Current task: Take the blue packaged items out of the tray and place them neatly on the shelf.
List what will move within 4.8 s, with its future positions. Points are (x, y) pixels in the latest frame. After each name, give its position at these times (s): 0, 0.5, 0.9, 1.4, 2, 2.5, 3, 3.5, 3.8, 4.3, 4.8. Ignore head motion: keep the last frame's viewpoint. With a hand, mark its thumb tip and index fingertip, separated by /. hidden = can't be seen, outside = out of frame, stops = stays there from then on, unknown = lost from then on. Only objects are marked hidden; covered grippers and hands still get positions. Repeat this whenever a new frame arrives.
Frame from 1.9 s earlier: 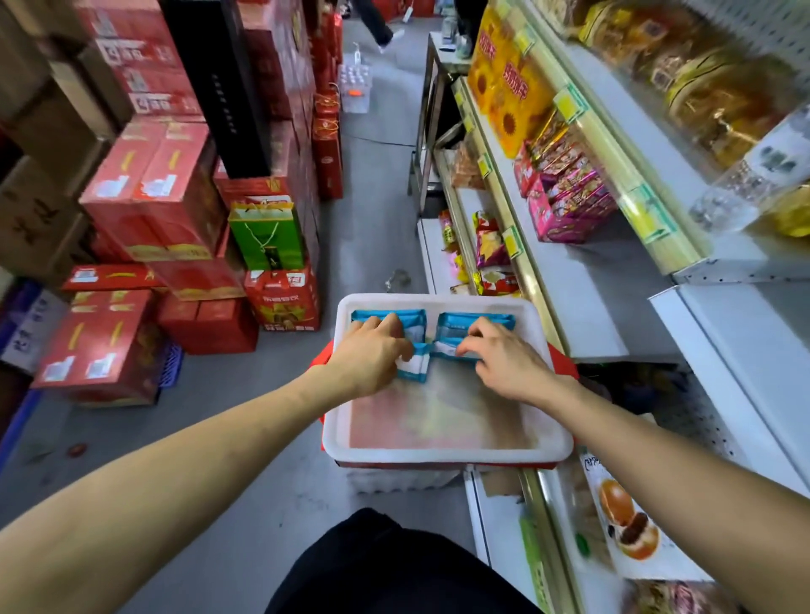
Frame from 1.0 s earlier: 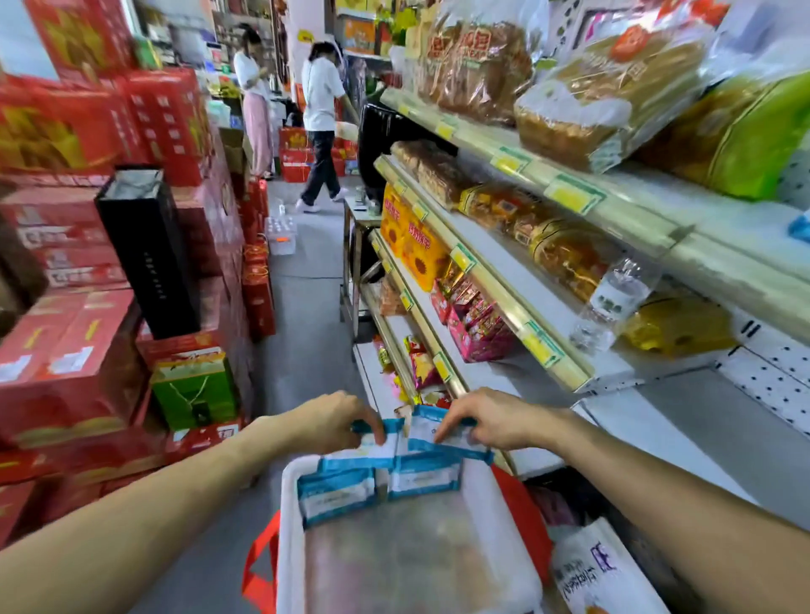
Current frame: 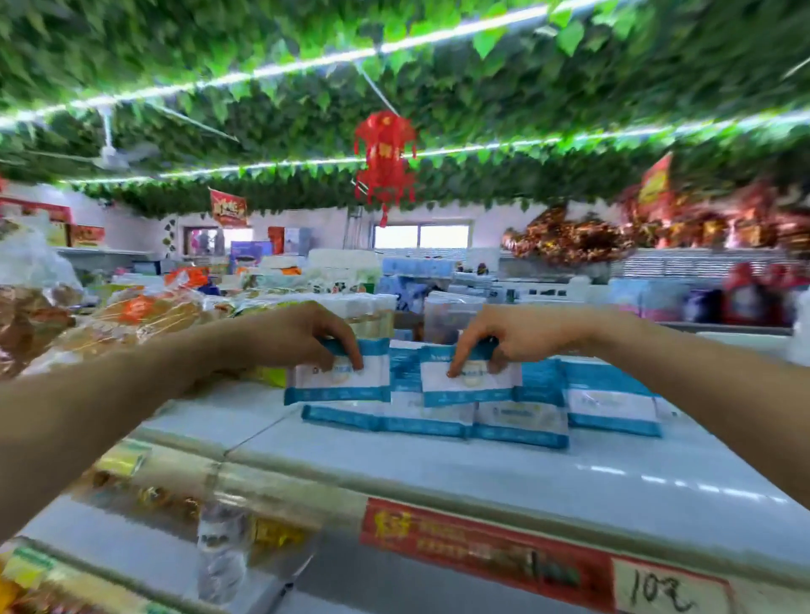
blue and white wipes pack: (338, 372) (493, 354) (559, 349) (623, 408) (625, 419) stops
blue and white wipes pack: (471, 375) (630, 397) (620, 410) hidden hidden hidden hidden hidden hidden hidden hidden
blue and white wipes pack: outside outside outside outside outside outside outside outside outside outside (66, 605)
left hand: (338, 360)/(368, 362) (489, 344)/(518, 349) (553, 341)/(583, 341) (614, 399)/(647, 406) (516, 358)/(528, 351) (132, 466)/(131, 443) outside outside outside outside outside
right hand: (502, 368)/(459, 370) (649, 394)/(608, 393) (642, 413)/(602, 402) (746, 386)/(702, 375) (574, 369)/(546, 362) (208, 453)/(190, 440) outside outside outside outside (159, 543)/(53, 578)

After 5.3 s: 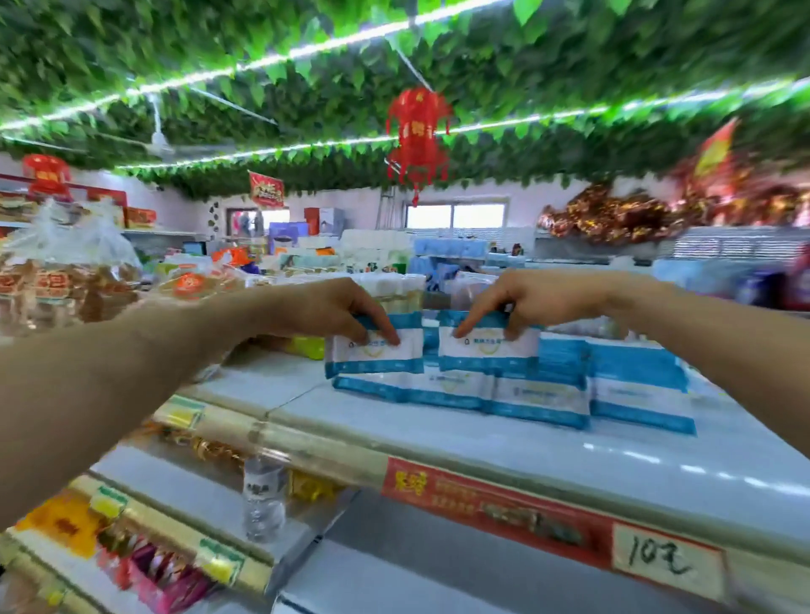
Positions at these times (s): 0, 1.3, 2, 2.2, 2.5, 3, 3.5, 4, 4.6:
blue and white wipes pack: (375, 346) (607, 330) (650, 399) (653, 401) hidden hidden hidden hidden hidden
blue and white wipes pack: (489, 343) (646, 393) hidden hidden hidden hidden hidden hidden hidden
left hand: (364, 338)/(394, 339) (602, 327)/(635, 329) (613, 382)/(646, 389) (558, 342)/(579, 335) (371, 346)/(374, 332) outside outside outside outside
right hand: (510, 339)/(459, 334) (662, 406)/(627, 371) (730, 366)/(706, 342) (626, 356)/(604, 336) (419, 346)/(409, 338) outside outside outside outside

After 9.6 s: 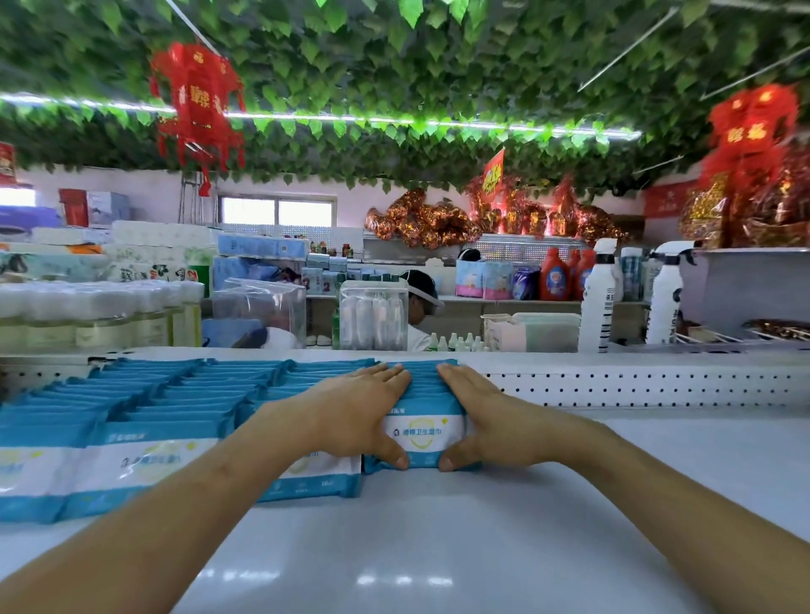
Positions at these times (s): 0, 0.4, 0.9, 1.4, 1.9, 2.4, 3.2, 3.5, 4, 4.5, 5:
row of blue wipes packs: (310, 466) (310, 466) (310, 466) (310, 466) (286, 451) (302, 432) (309, 441) stops
row of blue wipes packs: (149, 463) (149, 463) (149, 463) (149, 463) (149, 463) (149, 463) (171, 453) (189, 434) (178, 445) stops
row of blue wipes packs: (25, 471) (25, 471) (25, 471) (25, 471) (25, 471) (25, 471) (25, 471) (25, 471) (25, 471) (52, 453) (53, 445)
left hand: (413, 455)/(415, 363) (415, 459)/(419, 361) (413, 459)/(417, 366) (393, 422)/(391, 343) (275, 477)/(306, 372) (288, 464)/(311, 382) (142, 481)/(211, 371) (168, 463)/(221, 373) (10, 450)/(95, 352) (6, 481)/(85, 370) (10, 480)/(85, 358)
right hand: (438, 463)/(438, 361) (440, 465)/(439, 358) (439, 460)/(436, 363) (427, 461)/(424, 347) (309, 483)/(323, 367) (312, 463)/(334, 368) (169, 490)/(213, 379) (185, 469)/(234, 391) (76, 448)/(141, 343) (20, 493)/(123, 402) (43, 474)/(126, 388)

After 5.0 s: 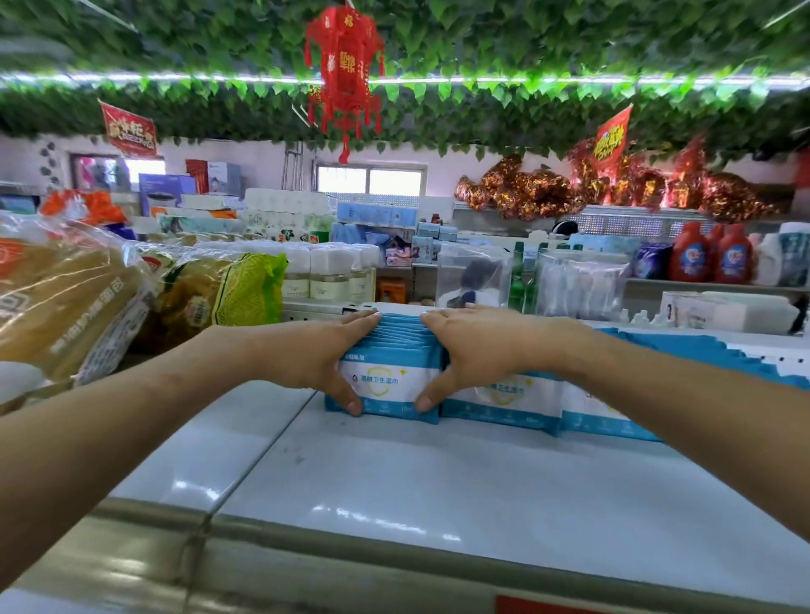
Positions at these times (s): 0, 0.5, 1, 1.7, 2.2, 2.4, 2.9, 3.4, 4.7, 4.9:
blue and white wipes pack: (734, 423) (734, 423) (734, 423) (759, 428) (740, 410) (747, 415) (757, 421) (769, 429) stops
row of blue wipes packs: (611, 408) (611, 408) (611, 408) (611, 408) (611, 408) (611, 408) (611, 408) (611, 408) (655, 411) (674, 413)
left hand: (367, 407)/(384, 309) (402, 409)/(418, 322) (521, 402)/(519, 301) (598, 421)/(598, 322) (566, 418)/(576, 323) (560, 419)/(574, 320) (416, 364)/(403, 300) (352, 368)/(340, 325) (495, 391)/(464, 324) (560, 400)/(538, 326)
right hand: (416, 406)/(425, 338) (509, 419)/(493, 328) (651, 425)/(604, 320) (708, 430)/(661, 314) (741, 436)/(691, 339) (757, 445)/(698, 338) (487, 400)/(469, 348) (384, 401)/(368, 347) (668, 397)/(643, 397) (677, 398)/(650, 397)

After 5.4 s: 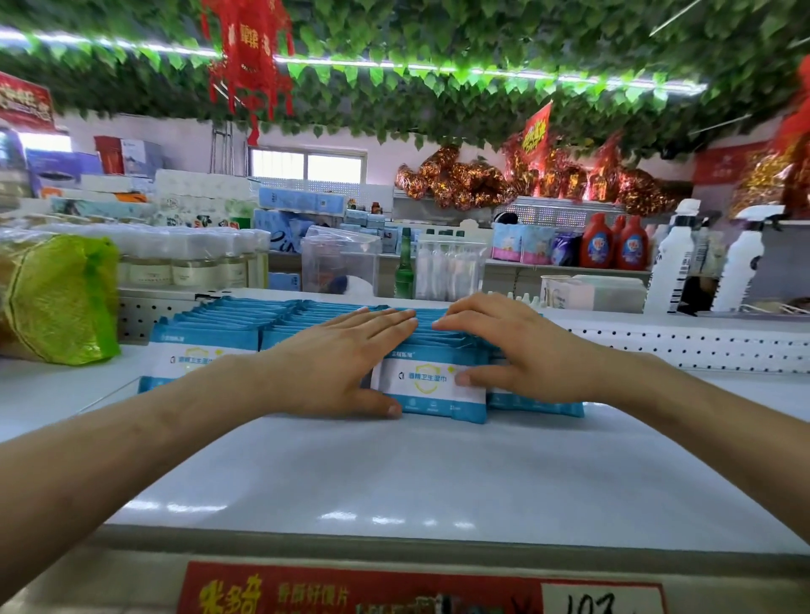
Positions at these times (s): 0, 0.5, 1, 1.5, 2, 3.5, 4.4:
blue and white wipes pack: (537, 398) (537, 398) (533, 377) (546, 379) (545, 378) hidden (507, 368)
row of blue wipes packs: (430, 382) (431, 376) (424, 367) stops
left hand: (409, 400)/(421, 307) (410, 389)/(422, 310) (528, 407)/(526, 320) (526, 401)/(511, 318) (515, 395)/(503, 316) (337, 357)/(335, 306) (239, 353)/(234, 309)
right hand: (458, 374)/(437, 324) (467, 377)/(444, 315) (557, 405)/(535, 323) (559, 395)/(542, 315) (543, 390)/(532, 315) (354, 353)/(360, 302) (271, 352)/(293, 310)

